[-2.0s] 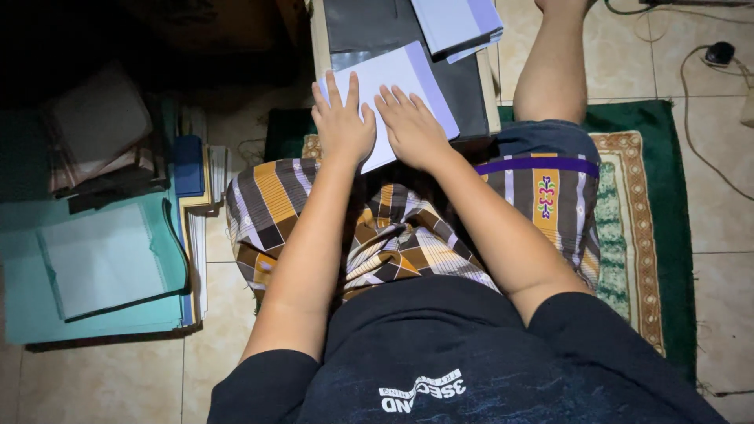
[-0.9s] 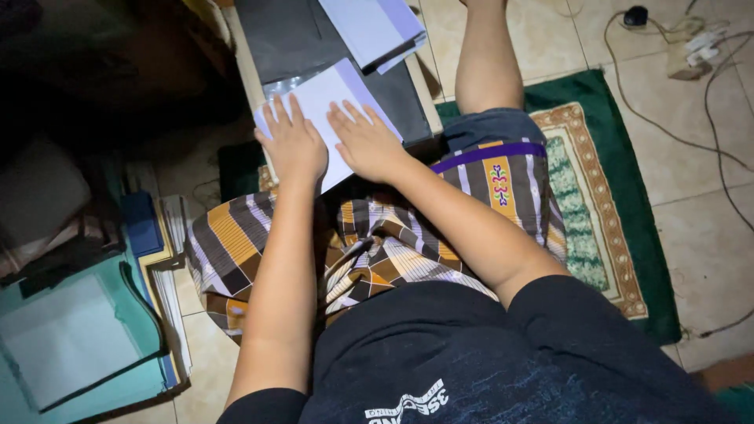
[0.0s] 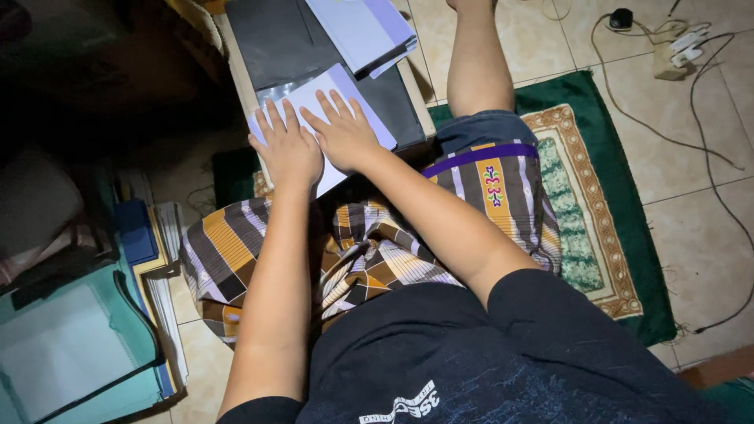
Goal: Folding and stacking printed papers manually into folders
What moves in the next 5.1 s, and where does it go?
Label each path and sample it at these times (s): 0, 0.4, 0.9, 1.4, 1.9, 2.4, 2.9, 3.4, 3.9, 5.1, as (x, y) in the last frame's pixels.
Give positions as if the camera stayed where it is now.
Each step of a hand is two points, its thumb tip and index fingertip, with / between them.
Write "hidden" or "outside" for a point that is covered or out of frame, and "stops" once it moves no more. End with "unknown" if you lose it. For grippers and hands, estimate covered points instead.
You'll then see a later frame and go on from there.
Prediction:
right hand: (317, 134)/(302, 111) (323, 144)/(309, 120) (324, 145)/(307, 122) (325, 151)/(310, 128) (323, 142)/(306, 120) (324, 146)/(308, 123) (308, 122)/(292, 97) (337, 138)/(334, 106) (335, 138)/(333, 107) (326, 145)/(311, 121)

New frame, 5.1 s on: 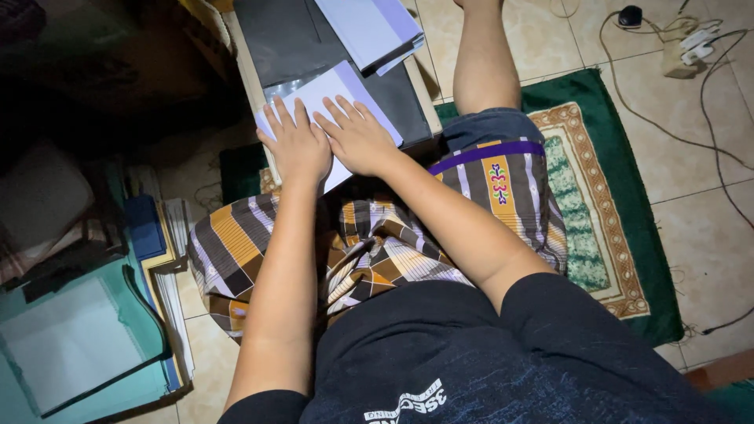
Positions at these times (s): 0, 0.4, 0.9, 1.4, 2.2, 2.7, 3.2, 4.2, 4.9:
right hand: (330, 141)/(316, 117) (329, 140)/(315, 117) (323, 132)/(308, 111) (322, 129)/(306, 108) (342, 154)/(317, 135) (327, 128)/(301, 105) (330, 145)/(321, 112) (313, 126)/(297, 105) (342, 146)/(324, 120)

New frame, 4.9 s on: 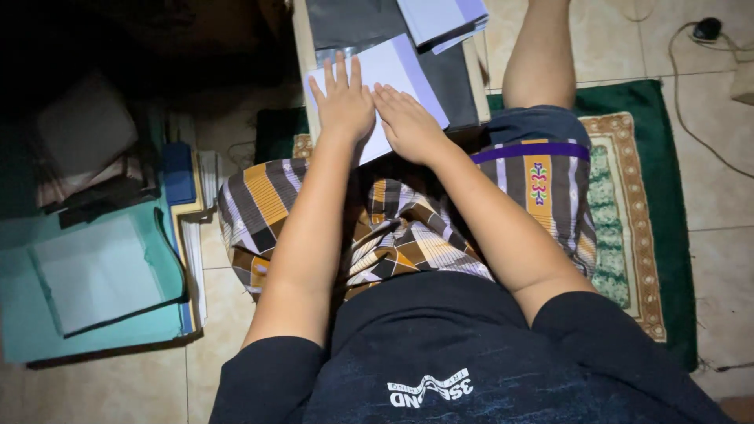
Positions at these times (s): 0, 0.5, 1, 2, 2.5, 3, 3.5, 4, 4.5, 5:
pile of folded lavender printed papers: (443, 16) (443, 16) (443, 16) (443, 16) outside outside outside stops
left hand: (366, 88)/(354, 59) (367, 92)/(356, 63) (354, 92)/(342, 63) (350, 89)/(336, 60) (312, 104)/(299, 80) (315, 102)/(311, 84) (344, 119)/(315, 80) (348, 112)/(325, 81) (358, 109)/(323, 83) (352, 96)/(332, 63)
right hand: (385, 121)/(371, 92) (392, 116)/(371, 91) (383, 128)/(374, 101) (370, 102)/(355, 77) (427, 12)/outside (434, 18)/outside (390, 98)/(406, 67) (404, 113)/(427, 83) (381, 123)/(373, 97) (374, 102)/(361, 74)

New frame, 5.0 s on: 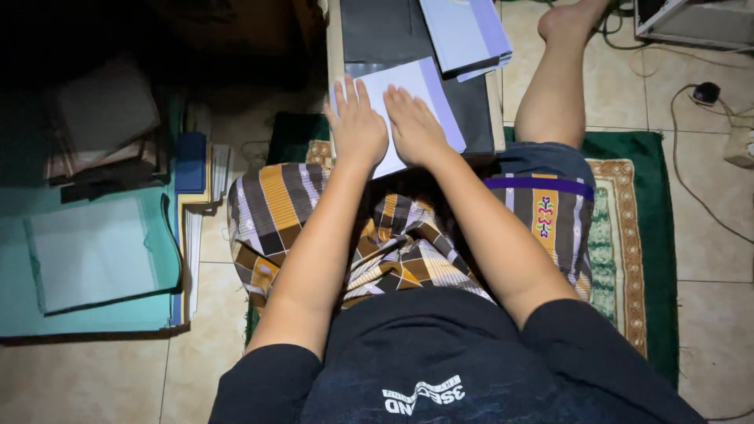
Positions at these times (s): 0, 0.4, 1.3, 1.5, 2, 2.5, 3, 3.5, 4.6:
stack of flat white sheets with purple borders: (401, 119) (401, 120) (399, 119) (399, 120) (399, 120) (397, 94) (404, 59) (392, 55) (392, 62)
low wooden table with black top: (412, 60) (412, 60) (412, 60) (412, 60) (412, 60) (414, 44) (421, 19) (417, 9) outside
left hand: (373, 116)/(358, 83) (377, 111)/(359, 79) (376, 110)/(360, 78) (375, 110)/(360, 78) (366, 118)/(353, 90) (370, 111)/(355, 87) (373, 74)/(359, 51) (359, 72)/(345, 49) (366, 70)/(338, 44)
right hand: (393, 124)/(384, 97) (404, 145)/(394, 117) (385, 102)/(379, 75) (396, 130)/(385, 105) (398, 138)/(395, 112) (455, 148)/(467, 85) (453, 114)/(471, 47) (438, 107)/(465, 46) (457, 80)/(465, 57)

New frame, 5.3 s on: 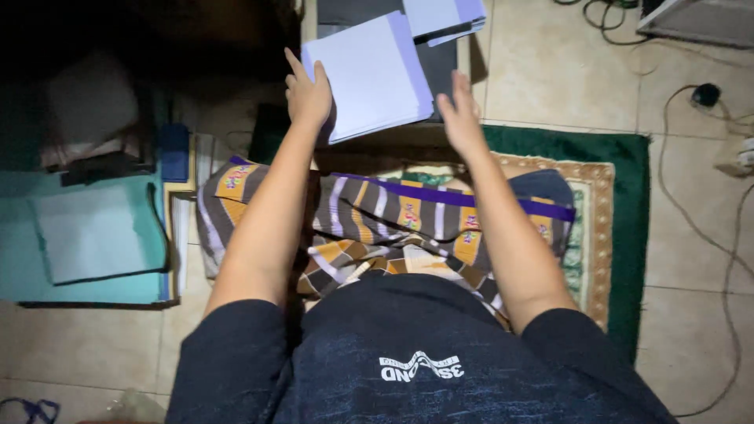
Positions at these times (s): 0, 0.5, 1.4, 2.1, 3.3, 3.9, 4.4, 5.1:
stack of flat white sheets with purple borders: (366, 77) (376, 105) (367, 135) (369, 137) (370, 142) (367, 141) (373, 139) (373, 139)
pile of folded lavender printed papers: (445, 16) (445, 16) (445, 16) (445, 16) (445, 16) (445, 16) (435, 49) (437, 32)
low wooden table with black top: (386, 29) (385, 59) (377, 85) stops
left hand: (314, 63)/(286, 50) (319, 118)/(315, 108) (337, 132)/(318, 107) (341, 140)/(324, 109) (362, 140)/(354, 108) (355, 135)/(343, 101) stops
right hand: (443, 93)/(456, 71) (466, 114)/(466, 110) (409, 181)/(423, 135) (369, 152)/(359, 127) (373, 144)/(365, 114) (365, 134)/(355, 106) (441, 118)/(432, 83) (443, 88)/(440, 62)

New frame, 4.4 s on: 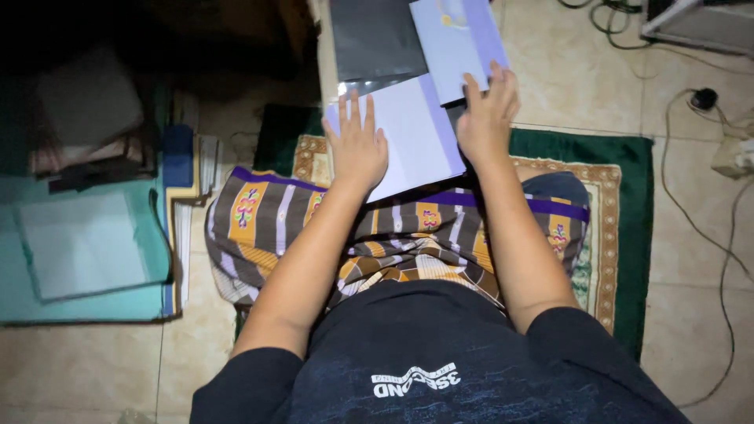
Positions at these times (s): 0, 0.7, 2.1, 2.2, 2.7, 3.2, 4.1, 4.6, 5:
pile of folded lavender printed papers: (459, 46) (476, 25) (465, 46) stops
left hand: (379, 133)/(368, 98) (381, 134)/(369, 98) (364, 140)/(341, 112) (365, 137)/(343, 111) (372, 140)/(347, 111) (374, 146)/(374, 115) (374, 149)/(369, 113) (401, 151)/(391, 117) (395, 143)/(387, 108)
right hand: (468, 116)/(460, 81) (470, 86)/(468, 59) (425, 158)/(441, 128) (423, 164)/(437, 132) (399, 160)/(387, 137) (397, 141)/(381, 115) (409, 128)/(400, 101) stops

